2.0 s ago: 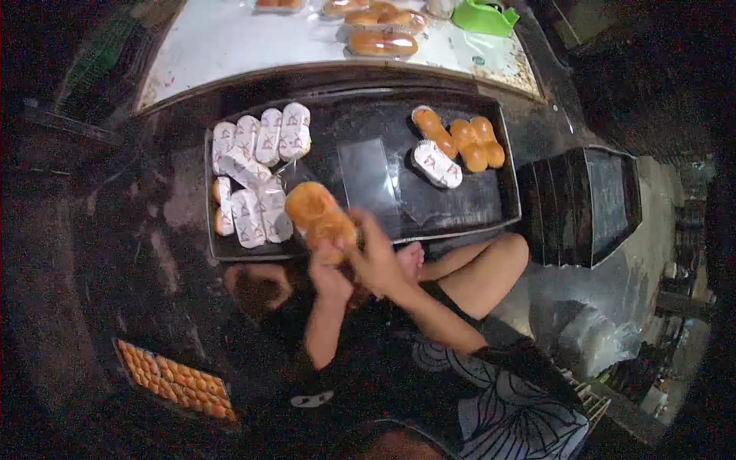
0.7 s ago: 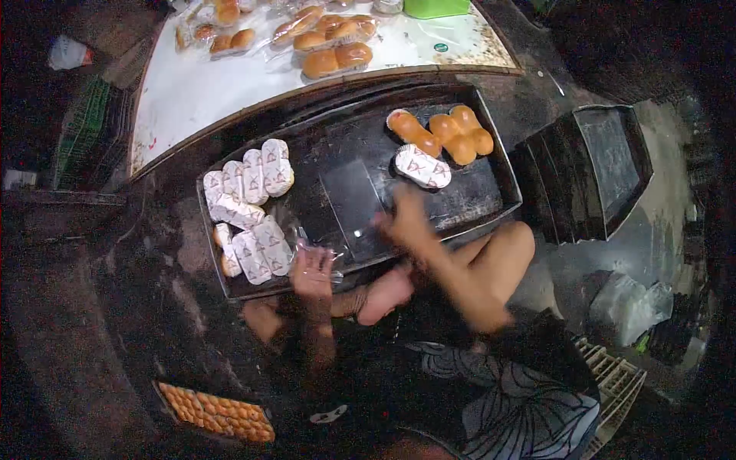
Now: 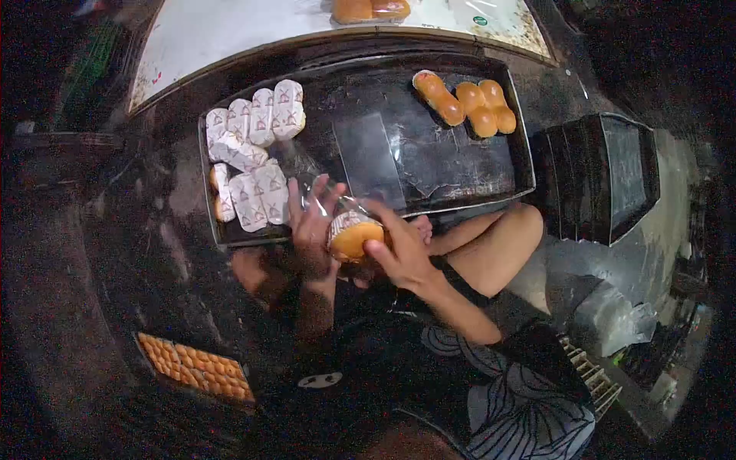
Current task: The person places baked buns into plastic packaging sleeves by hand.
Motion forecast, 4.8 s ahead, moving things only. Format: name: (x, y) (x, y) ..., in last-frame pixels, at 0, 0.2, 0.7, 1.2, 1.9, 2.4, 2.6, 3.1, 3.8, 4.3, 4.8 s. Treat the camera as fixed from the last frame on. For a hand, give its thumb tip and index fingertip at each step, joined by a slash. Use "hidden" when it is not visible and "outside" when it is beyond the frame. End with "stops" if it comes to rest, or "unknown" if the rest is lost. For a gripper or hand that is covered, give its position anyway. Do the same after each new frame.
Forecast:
double bun in paper liner: (355, 236) (360, 232) (313, 218) hidden hidden hidden hidden hidden hidden hidden hidden
double bun in paper liner: (438, 98) (438, 98) (438, 98) (438, 98) (438, 98) (332, 172) (315, 211) (338, 163) hidden hidden hidden
double bun in paper liner: (476, 109) (476, 109) (476, 109) (476, 109) (476, 109) (476, 109) (476, 109) (476, 109) (476, 109) (476, 105) (353, 178)
clear plastic sleeve: (319, 201) (315, 190) (297, 210) hidden hidden hidden hidden hidden hidden hidden hidden
clear plastic sleeve: hidden hidden hidden hidden (333, 199) (275, 189) (288, 176) (326, 158) hidden hidden hidden
clear plastic sleeve: hidden hidden hidden hidden hidden hidden hidden hidden (352, 189) (317, 176) (274, 193)
left hand: (309, 206)/(294, 181) (347, 225)/(298, 193) (323, 244)/(333, 218) (366, 220)/(358, 211) (324, 200)/(331, 179) (250, 190)/(260, 170) (285, 193)/(293, 170) (369, 218)/(356, 196) (383, 217)/(380, 207) (300, 186)/(307, 168) (251, 202)/(248, 185)
right hand: (375, 228)/(373, 205) (368, 216)/(383, 190) (337, 246)/(349, 210) (342, 148)/(351, 106) (368, 190)/(346, 185) (369, 192)/(360, 163) (351, 233)/(333, 209) (357, 156)/(360, 142) (386, 202)/(378, 197) (463, 105)/(483, 87) (385, 197)/(383, 167)

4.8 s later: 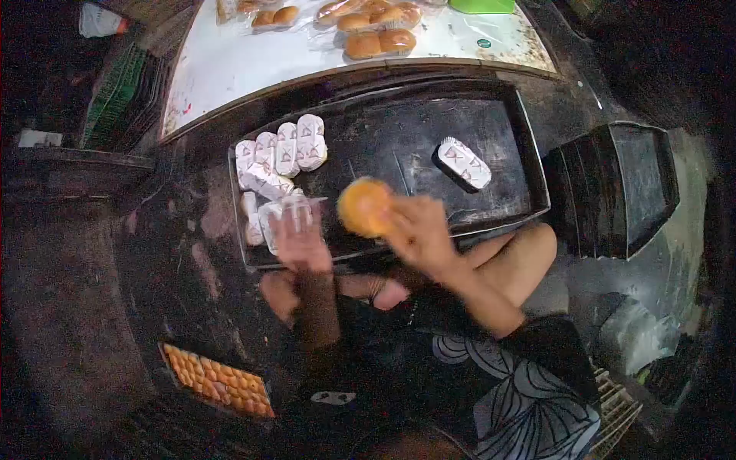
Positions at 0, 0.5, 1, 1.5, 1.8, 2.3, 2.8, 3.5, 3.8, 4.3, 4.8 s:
double bun in paper liner: (368, 207) (348, 245) (342, 213) hidden hidden hidden hidden hidden hidden hidden hidden
double bun in paper liner: (463, 162) (463, 162) (463, 162) (463, 162) (463, 162) (461, 147) (364, 226) hidden hidden hidden hidden
double bun in paper liner: (273, 228) (273, 228) (273, 228) (273, 228) (273, 228) (273, 228) (273, 228) (273, 228) (273, 228) (273, 228) (305, 263)
clear plastic sleeve: (297, 221) (326, 207) (338, 206) hidden hidden hidden hidden hidden hidden hidden hidden
clear plastic sleeve: hidden hidden hidden (380, 216) (368, 196) (317, 199) (342, 192) hidden hidden hidden hidden
clear plastic sleeve: hidden hidden hidden hidden hidden hidden hidden hidden (376, 207) (278, 267) (259, 257)
left hand: (275, 228)/(273, 213) (327, 229)/(318, 205) (354, 243)/(362, 231) (372, 255)/(372, 249) (386, 232)/(383, 223) (295, 203)/(305, 190) (344, 214)/(342, 193) (373, 262)/(369, 250) (371, 242)/(369, 235) (269, 263)/(273, 253) (237, 273)/(243, 250)
right hand: (393, 225)/(390, 198) (358, 273)/(351, 250) (354, 228)/(360, 199) (377, 272)/(381, 261) (405, 209)/(391, 201) (455, 161)/(465, 145) (367, 218)/(391, 187) (339, 175)/(344, 140) (383, 245)/(387, 240) (301, 242)/(287, 236) (307, 267)/(300, 249)

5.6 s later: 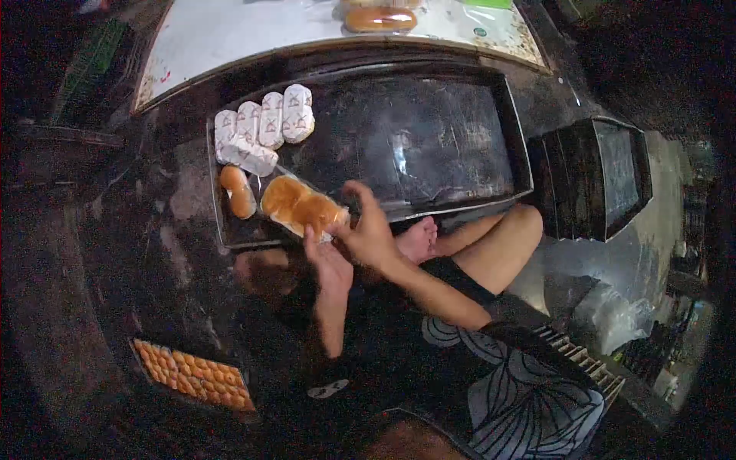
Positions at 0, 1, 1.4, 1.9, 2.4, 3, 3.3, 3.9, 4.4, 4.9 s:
double bun in paper liner: (285, 202) (285, 202) (289, 200) (307, 250) (305, 235) hidden hidden hidden hidden hidden
double bun in paper liner: (248, 154) (248, 154) (248, 154) (248, 154) (248, 154) (248, 154) (248, 154) (236, 163) (405, 180) (459, 166)
double bun in paper liner: (225, 130) (225, 130) (225, 130) (225, 130) (225, 130) (225, 130) (225, 130) (225, 130) (372, 136) (385, 159)
double bun in paper liner: (248, 122) (248, 122) (248, 122) (248, 122) (248, 122) (248, 122) (248, 122) (242, 120) (395, 125) (397, 150)
double bun in paper liner: (271, 120) (271, 120) (271, 120) (271, 120) (271, 120) (271, 120) (271, 120) (271, 120) (417, 127) (419, 138)
double bun in paper liner: (298, 113) (298, 113) (298, 113) (298, 113) (298, 113) (298, 113) (298, 113) (298, 113) (441, 129) (439, 127)
clear plastic sleeve: hidden (364, 194) (237, 258) (252, 233) (297, 224) hidden hidden hidden hidden hidden
clear plastic sleeve: hidden hidden hidden hidden hidden hidden (374, 197) (216, 273) (257, 253) (248, 245)
left hand: (310, 230)/(318, 214) (379, 227)/(376, 222) (227, 259)/(221, 247) (254, 240)/(255, 211) (293, 249)/(299, 216) (360, 238)/(361, 223) (371, 224)/(372, 219) (205, 270)/(208, 251) (239, 248)/(243, 237) (226, 255)/(228, 228)
right hand: (337, 227)/(355, 185) (385, 193)/(364, 194) (282, 209)/(286, 182) (320, 242)/(321, 226) (317, 243)/(337, 199) (326, 142)/(326, 100) (382, 228)/(382, 221) (204, 158)/(207, 126) (366, 152)/(368, 132) (389, 152)/(381, 154)

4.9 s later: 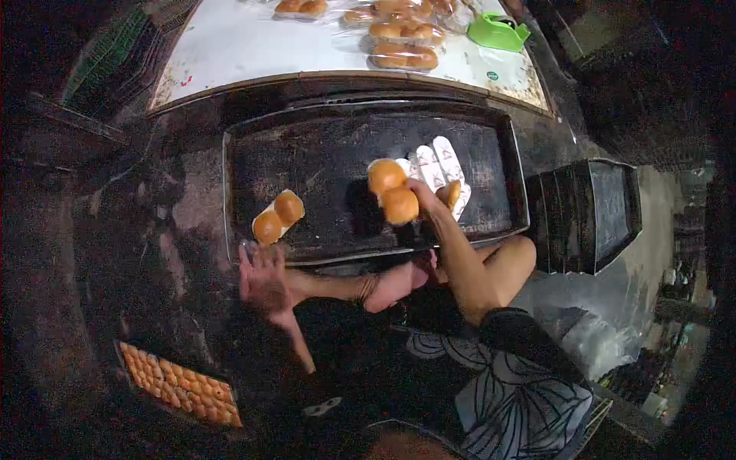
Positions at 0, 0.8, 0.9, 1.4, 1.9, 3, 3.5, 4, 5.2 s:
double bun in paper liner: (392, 191) (348, 268) (355, 234) (396, 29) hidden hidden hidden hidden hidden
clear plastic sleeve: (262, 264) (319, 191) (352, 209) (430, 25) hidden hidden hidden hidden hidden
stack of clear plastic sleeves: hidden hidden hidden hidden hidden (554, 459) outside outside (295, 222)
left hand: (240, 272)/(242, 245) (339, 254)/(346, 231) (358, 250)/(357, 232) (440, 362)/(458, 337) (447, 315)/(459, 286) (385, 253)/(385, 244) (373, 220)/(369, 225) (367, 222)/(369, 221) (297, 255)/(290, 247)
right hand: (400, 186)/(392, 187) (368, 277)/(381, 242) (373, 249)/(390, 226) (378, 73)/(403, 39) (554, 256)/(555, 251) (589, 328)/(597, 325) (523, 458)/(520, 457) (522, 453)/(520, 457) (379, 205)/(383, 181)

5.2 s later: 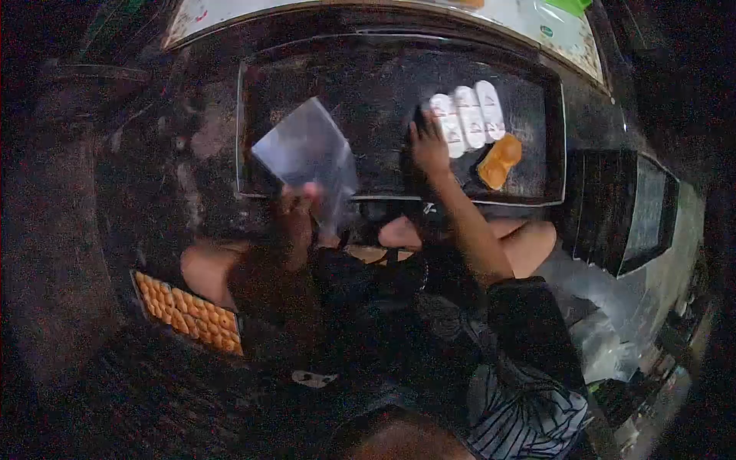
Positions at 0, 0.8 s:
double bun in paper liner: (446, 125) (493, 131)
double bun in paper liner: (469, 117) (515, 122)
double bun in paper liner: (490, 112) (535, 117)
stack of clear plastic sleeves: (308, 155) (388, 136)
left hand: (305, 192)/(299, 183) (377, 203)/(379, 189)
right hand: (405, 146)/(413, 120) (404, 231)/(405, 223)

